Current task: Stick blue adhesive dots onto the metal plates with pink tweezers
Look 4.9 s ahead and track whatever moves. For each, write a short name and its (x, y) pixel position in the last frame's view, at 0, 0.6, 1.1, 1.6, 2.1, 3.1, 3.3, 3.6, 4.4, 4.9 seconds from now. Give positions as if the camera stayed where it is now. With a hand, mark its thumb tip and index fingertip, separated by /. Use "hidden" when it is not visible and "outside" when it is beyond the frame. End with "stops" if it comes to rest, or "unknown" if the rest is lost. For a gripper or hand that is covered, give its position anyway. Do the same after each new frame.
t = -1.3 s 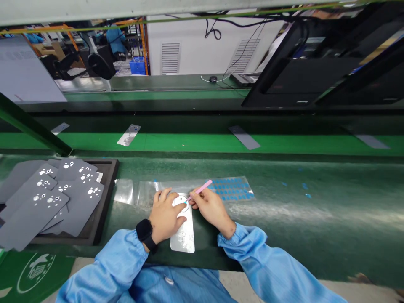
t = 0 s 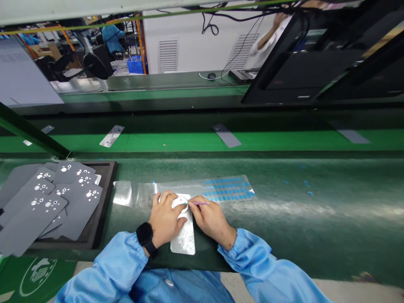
pink tweezers: (199, 204) (198, 186) (182, 142) (203, 135) (206, 198) (216, 177) (216, 176) (215, 177) (208, 183) (194, 179)
metal phone back plate: (183, 226) (182, 230) (173, 177) (137, 137) stops
metal phone back plate: (226, 135) (226, 135) (226, 135) (201, 128) (179, 220) (188, 221) stops
blue adhesive dot: hidden (184, 203) (176, 156) hidden hidden hidden hidden hidden hidden hidden
blue adhesive dot: hidden hidden hidden hidden hidden hidden hidden (205, 194) (196, 202) (187, 200)
left hand: (184, 218)/(185, 207) (185, 223)/(182, 204) (166, 206)/(168, 194) (167, 204)/(174, 196) (172, 195)/(163, 176) (182, 217)/(184, 202) (183, 218)/(184, 203) (185, 220)/(184, 203) stops
right hand: (190, 202)/(186, 208) (196, 192)/(192, 197) (177, 153)/(175, 151) (208, 138)/(208, 139) (191, 206)/(189, 210) (205, 182)/(209, 185) (204, 182)/(209, 184) (203, 182)/(208, 184) (196, 185)/(201, 190) (184, 185)/(188, 189)

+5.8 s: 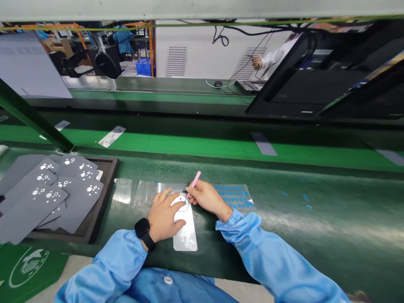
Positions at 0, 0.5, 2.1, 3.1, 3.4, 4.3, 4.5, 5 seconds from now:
pink tweezers: (194, 183) (203, 191) (194, 184) (217, 155) (232, 182) (217, 188) (220, 188) (190, 191)
metal phone back plate: (184, 222) (184, 222) (182, 224) (152, 141) stops
metal phone back plate: (82, 206) (82, 206) (82, 206) (82, 205) (108, 210) (169, 221) (171, 225) (173, 226)
blue adhesive dot: hidden hidden hidden hidden hidden (207, 205) (206, 205) (177, 207)
left hand: (183, 223)/(186, 206) (184, 223)/(186, 206) (188, 229)/(183, 204) (82, 200)/(76, 195) unknown
right hand: (185, 188)/(188, 192) (190, 193)/(192, 198) (193, 190)/(191, 195) (205, 165)/(207, 164) (223, 177)/(220, 186) (205, 190)/(209, 195) (206, 189)/(211, 194) (181, 192)/(182, 198)

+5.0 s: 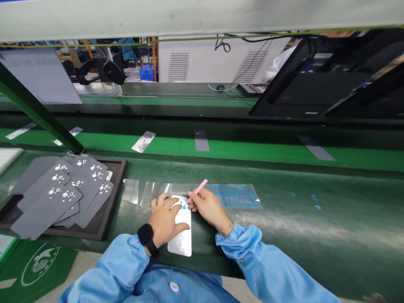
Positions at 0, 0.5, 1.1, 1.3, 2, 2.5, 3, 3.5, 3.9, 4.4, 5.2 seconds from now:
pink tweezers: (197, 191) (197, 190) (196, 190) (196, 190) (202, 195) (199, 201) (199, 207) (206, 204) (184, 191) (197, 133) (232, 180)
metal phone back plate: (181, 226) (180, 225) (180, 225) (180, 225) (180, 225) (181, 225) (181, 225) (181, 225) (182, 230) (180, 127) (180, 127)
metal phone back plate: (201, 140) (201, 140) (201, 140) (201, 140) (201, 140) (201, 140) (201, 140) (201, 140) (201, 140) (149, 135) (142, 132)
left hand: (189, 229)/(183, 208) (189, 229)/(182, 210) (189, 229)/(182, 210) (188, 229)/(182, 211) (187, 228)/(186, 211) (187, 227)/(186, 211) (186, 226)/(185, 211) (187, 227)/(184, 210) (186, 224)/(180, 207) (153, 149)/(149, 143) (148, 140)/(144, 137)
right hand: (188, 192)/(189, 198) (188, 192)/(189, 198) (187, 192)/(188, 198) (187, 192)/(188, 198) (190, 195)/(192, 201) (189, 201)/(186, 207) (189, 205)/(186, 211) (194, 201)/(192, 207) (185, 205)/(184, 202) (192, 141)/(192, 140) (223, 179)/(223, 185)

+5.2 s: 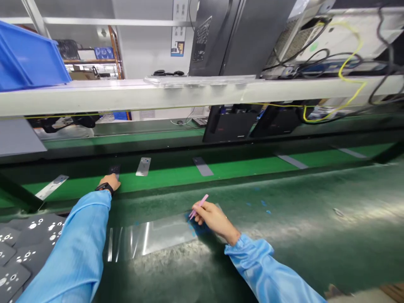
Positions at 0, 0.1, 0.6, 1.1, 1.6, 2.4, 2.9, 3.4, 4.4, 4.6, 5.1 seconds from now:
pink tweezers: (199, 206) (197, 204) (195, 200) (194, 201) (188, 214) (180, 217) (180, 216) (179, 217) (182, 226) (184, 230) (186, 218)
metal phone back plate: (114, 172) (115, 171) (130, 173) (162, 259) (164, 263) (163, 259) (163, 258) (164, 257) (166, 252) (166, 251) (162, 256)
blue adhesive dot: hidden hidden hidden (188, 218) (179, 236) (171, 239) (171, 240) (172, 240) hidden hidden (171, 240)
left hand: (121, 179)/(118, 176) (122, 178)/(118, 176) (111, 186)/(116, 181) (158, 287)/(159, 266) (165, 260)/(164, 240) (171, 268)/(165, 244) (171, 267)/(166, 244) (170, 264)/(171, 244) (171, 266)/(171, 243) (171, 265)/(170, 243) (171, 268)/(167, 244)
right hand: (191, 207)/(193, 213) (188, 207)/(191, 210) (187, 204)/(189, 206) (185, 204)/(189, 208) (177, 216)/(182, 221) (172, 220)/(174, 225) (172, 221)/(174, 226) (171, 222)/(173, 226) (173, 230)/(173, 239) (174, 233)/(173, 241) (177, 220)/(176, 228)

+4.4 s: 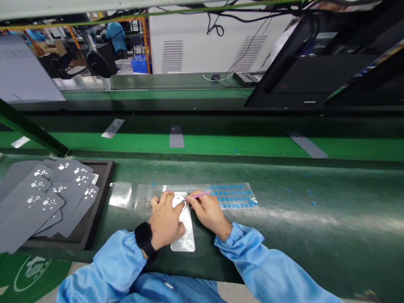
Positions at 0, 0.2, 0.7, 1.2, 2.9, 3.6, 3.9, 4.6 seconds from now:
pink tweezers: (199, 194) (200, 198) (204, 187) (181, 149) (192, 208) (214, 180) (213, 180) (209, 180)
metal phone back plate: (182, 222) (182, 222) (177, 226) (166, 183) (152, 134) stops
metal phone back plate: (176, 136) (176, 136) (176, 136) (176, 136) (166, 208) (186, 229) (187, 228) hidden
blue adhesive dot: hidden hidden (184, 203) (182, 165) hidden hidden hidden hidden
left hand: (180, 223)/(183, 205) (180, 223)/(183, 205) (180, 225)/(179, 206) (174, 212)/(170, 199) (165, 192)/(159, 178) (182, 216)/(184, 198) (186, 217)/(186, 203) unknown
right hand: (188, 196)/(186, 203) (188, 198)/(186, 205) (194, 188)/(191, 194) (180, 161)/(179, 160) (186, 217)/(183, 213) (200, 184)/(205, 187) (200, 185)/(203, 187) (197, 183)/(200, 186)

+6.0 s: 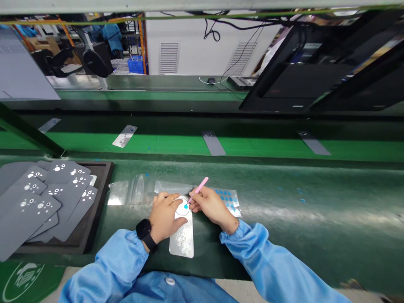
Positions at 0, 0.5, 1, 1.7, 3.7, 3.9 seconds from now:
pink tweezers: (199, 189) (199, 190) (202, 190) (202, 205) (161, 139) (155, 143)
metal phone back plate: (182, 226) (182, 226) (182, 226) (182, 226) (144, 132) (144, 132)
metal phone back plate: (213, 142) (213, 142) (213, 142) (213, 142) (163, 134) (155, 134)
left hand: (185, 221)/(184, 203) (185, 221)/(184, 204) (185, 221)/(186, 211) (184, 219)/(186, 211) outside/(124, 287) (126, 243)/(119, 243)
right hand: (187, 193)/(190, 197) (188, 194)/(190, 198) (188, 194)/(192, 198) (190, 204)/(187, 210) (160, 150)/(165, 145) (156, 150)/(158, 145)

